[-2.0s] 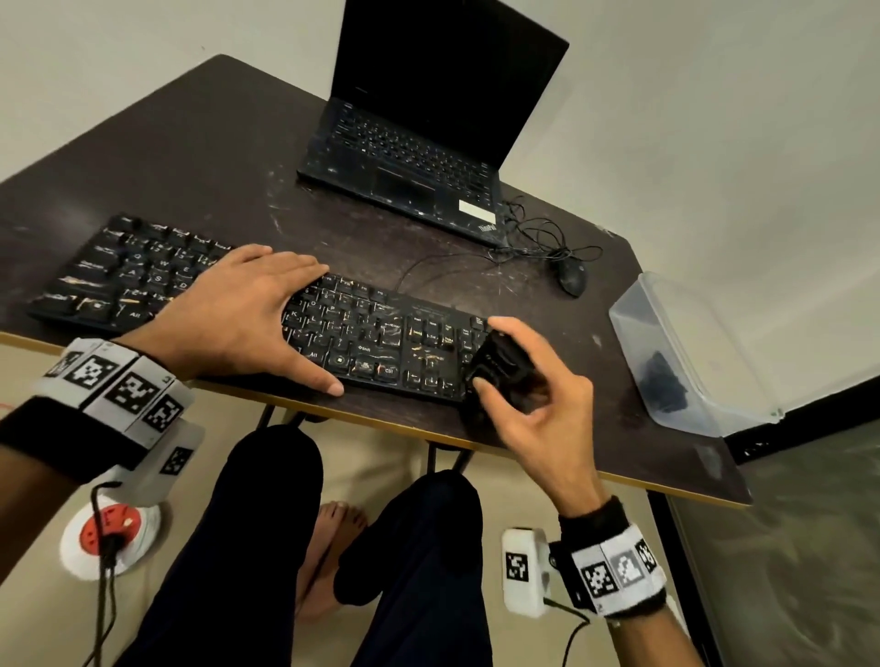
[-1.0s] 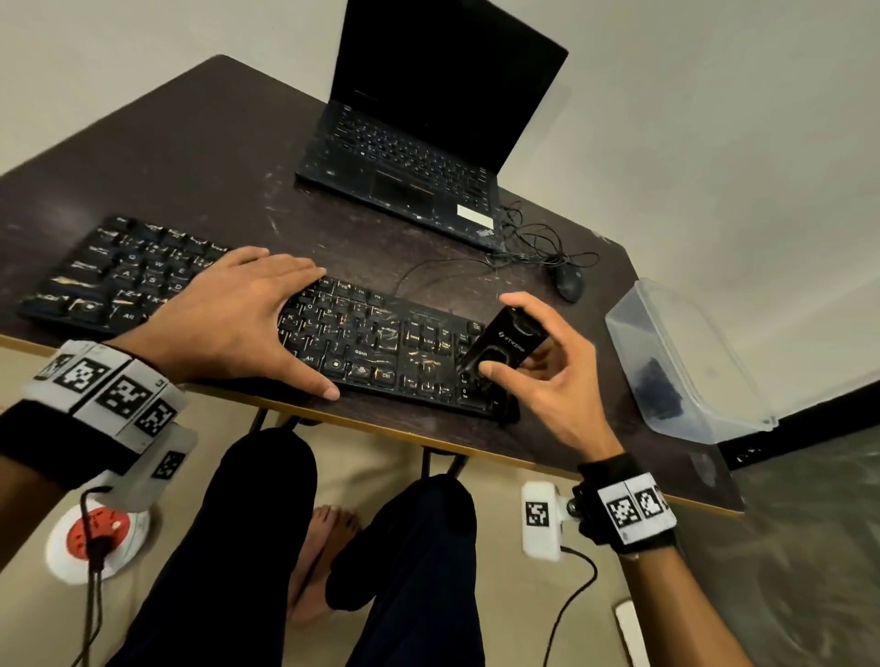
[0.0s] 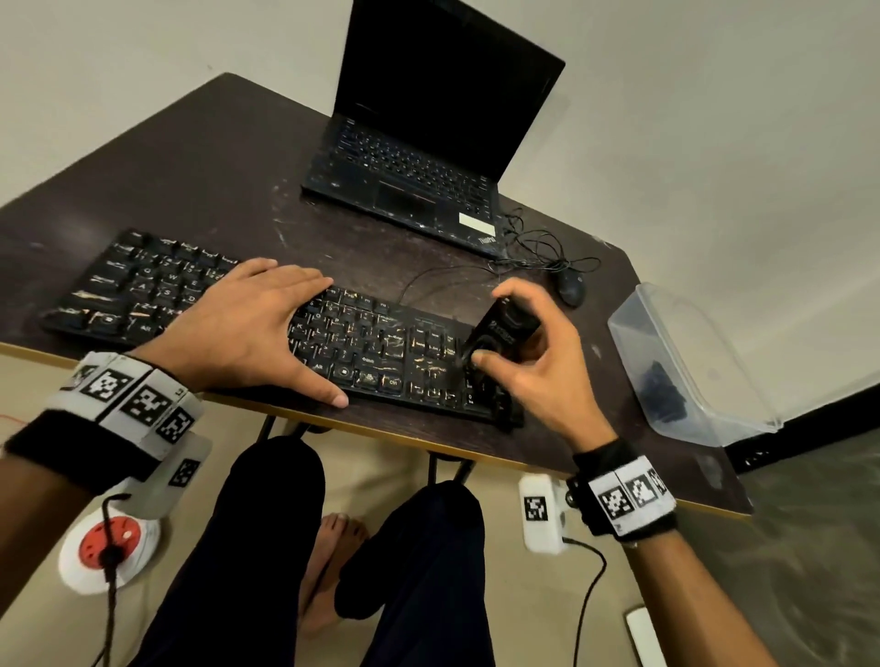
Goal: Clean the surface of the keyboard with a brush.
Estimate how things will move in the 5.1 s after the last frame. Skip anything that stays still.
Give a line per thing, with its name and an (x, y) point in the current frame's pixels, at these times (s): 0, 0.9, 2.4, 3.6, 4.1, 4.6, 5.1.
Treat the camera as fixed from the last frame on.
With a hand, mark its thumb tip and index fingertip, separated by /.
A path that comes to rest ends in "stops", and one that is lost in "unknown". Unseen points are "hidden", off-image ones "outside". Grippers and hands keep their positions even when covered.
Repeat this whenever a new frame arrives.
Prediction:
black handheld cleaning brush: (499, 331) (521, 319) (493, 328) (503, 292) (490, 285) (530, 318) (549, 360)
right hand: (481, 356)/(498, 298) (497, 341)/(518, 293) (479, 351)/(491, 299) (480, 316)/(498, 266) (470, 309)/(484, 258) (507, 340)/(527, 290) (520, 380)/(549, 331)

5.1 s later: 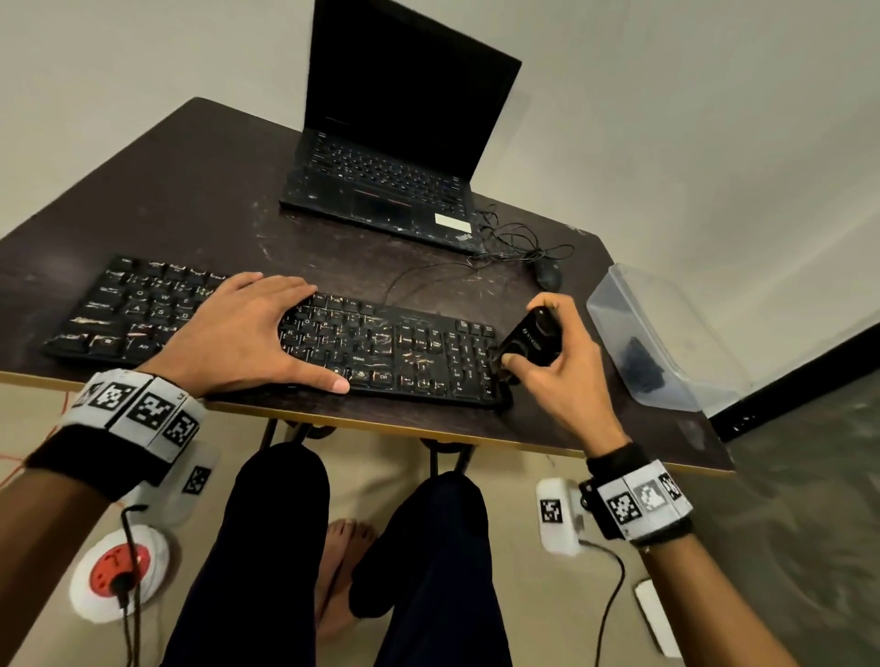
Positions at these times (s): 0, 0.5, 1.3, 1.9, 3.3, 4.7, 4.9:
black handheld cleaning brush: (529, 341) (523, 347) (517, 354) (525, 370) (488, 318) (452, 300) (447, 310)
right hand: (505, 363)/(526, 314) (496, 365)/(521, 317) (486, 368)/(515, 321) (507, 382)/(531, 336) (477, 344)/(484, 296) (437, 326)/(445, 279) (436, 335)/(439, 286)

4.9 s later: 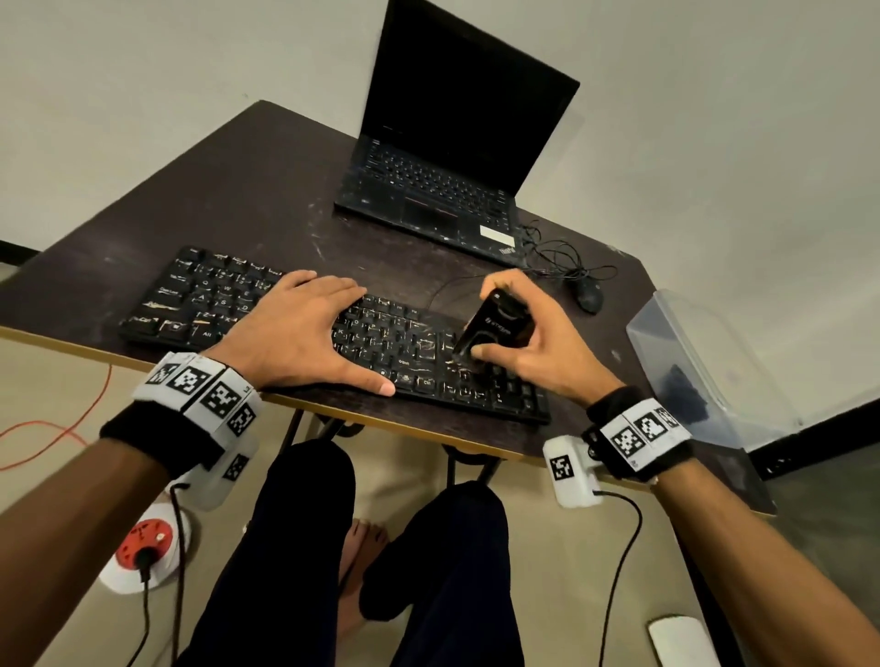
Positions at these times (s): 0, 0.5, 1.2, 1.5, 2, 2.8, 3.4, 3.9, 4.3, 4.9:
black handheld cleaning brush: (495, 323) (490, 325) (489, 347) (497, 326) (487, 311) (463, 303) (451, 289) (459, 322) (465, 303) (485, 288)
right hand: (481, 348)/(490, 299) (476, 346)/(486, 300) (477, 364)/(478, 321) (482, 350)/(486, 308) (471, 337)/(480, 293) (454, 327)/(459, 280) (444, 308)/(454, 263) (452, 345)/(458, 299) (455, 327)/(460, 281) (468, 308)/(482, 263)

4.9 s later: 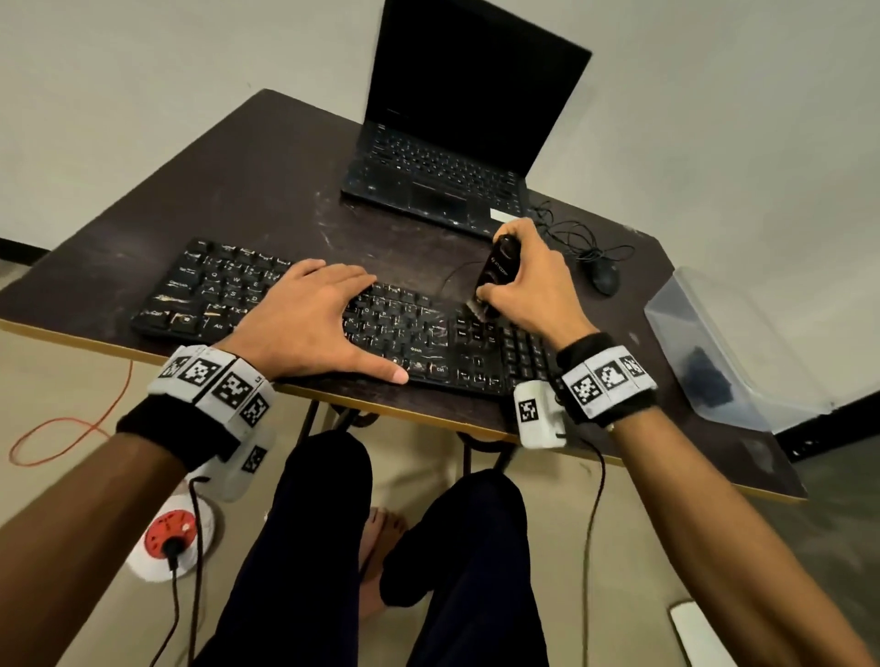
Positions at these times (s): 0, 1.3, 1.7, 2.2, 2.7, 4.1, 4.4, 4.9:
black handheld cleaning brush: (498, 271) (483, 271) (508, 307) (531, 339) (519, 344) (517, 367) (520, 349) (495, 362)
right hand: (480, 292)/(494, 246) (469, 297)/(475, 247) (492, 326)/(505, 277) (508, 359)/(531, 314) (500, 360)/(520, 313) (497, 378)/(518, 333) (499, 367)/(522, 323) (474, 379)/(494, 332)

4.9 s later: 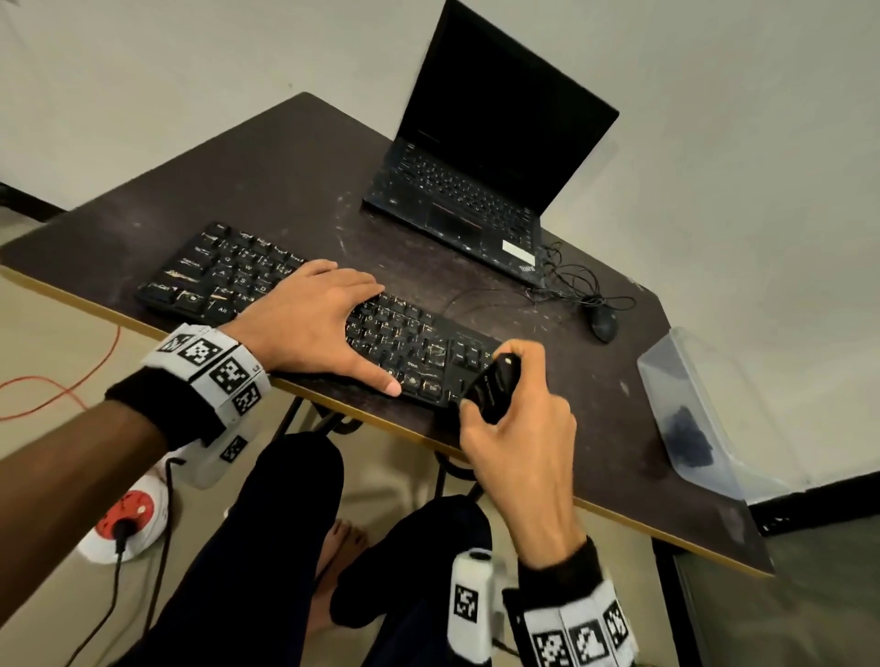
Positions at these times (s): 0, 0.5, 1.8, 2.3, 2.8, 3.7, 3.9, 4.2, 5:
black handheld cleaning brush: (490, 389) (479, 371) (527, 364) (508, 351) (471, 345) (474, 309) stops
left hand: (398, 389)/(381, 287) (400, 391)/(382, 286) (399, 390)/(382, 284) (399, 390)/(383, 284) (399, 391)/(381, 285) (400, 393)/(384, 285) (399, 390)/(383, 282) (399, 391)/(384, 283) (252, 358)/(274, 234)
right hand: (466, 403)/(493, 359) (459, 383)/(484, 340) (499, 376)/(532, 338) (482, 365)/(510, 324) (448, 365)/(468, 320) (448, 328)/(472, 284) (444, 326)/(468, 281) (445, 316)/(469, 273) (449, 322)/(473, 279)

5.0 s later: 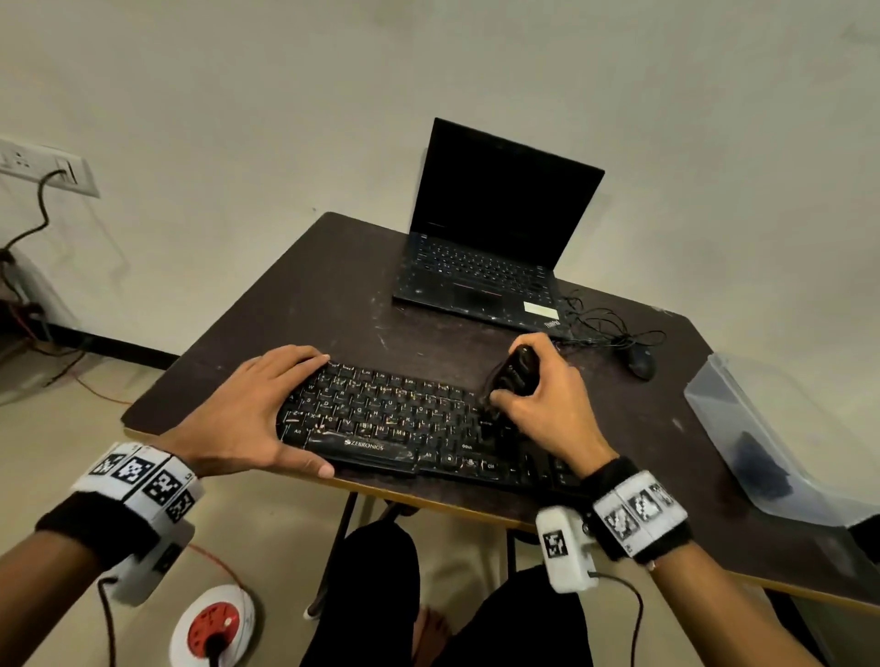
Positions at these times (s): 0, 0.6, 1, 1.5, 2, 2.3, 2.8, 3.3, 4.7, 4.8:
black handheld cleaning brush: (512, 380) (491, 390) (507, 368) (498, 377) (483, 373) (475, 364) (477, 356) (468, 352) (432, 351) (448, 342)
right hand: (493, 399)/(507, 357) (477, 406)/(488, 364) (489, 390)/(503, 348) (483, 396)/(494, 355) (471, 394)/(476, 351) (464, 387)/(468, 344) (462, 381)/(468, 339) (455, 376)/(461, 334) (424, 377)/(423, 334) (436, 367)/(435, 324)

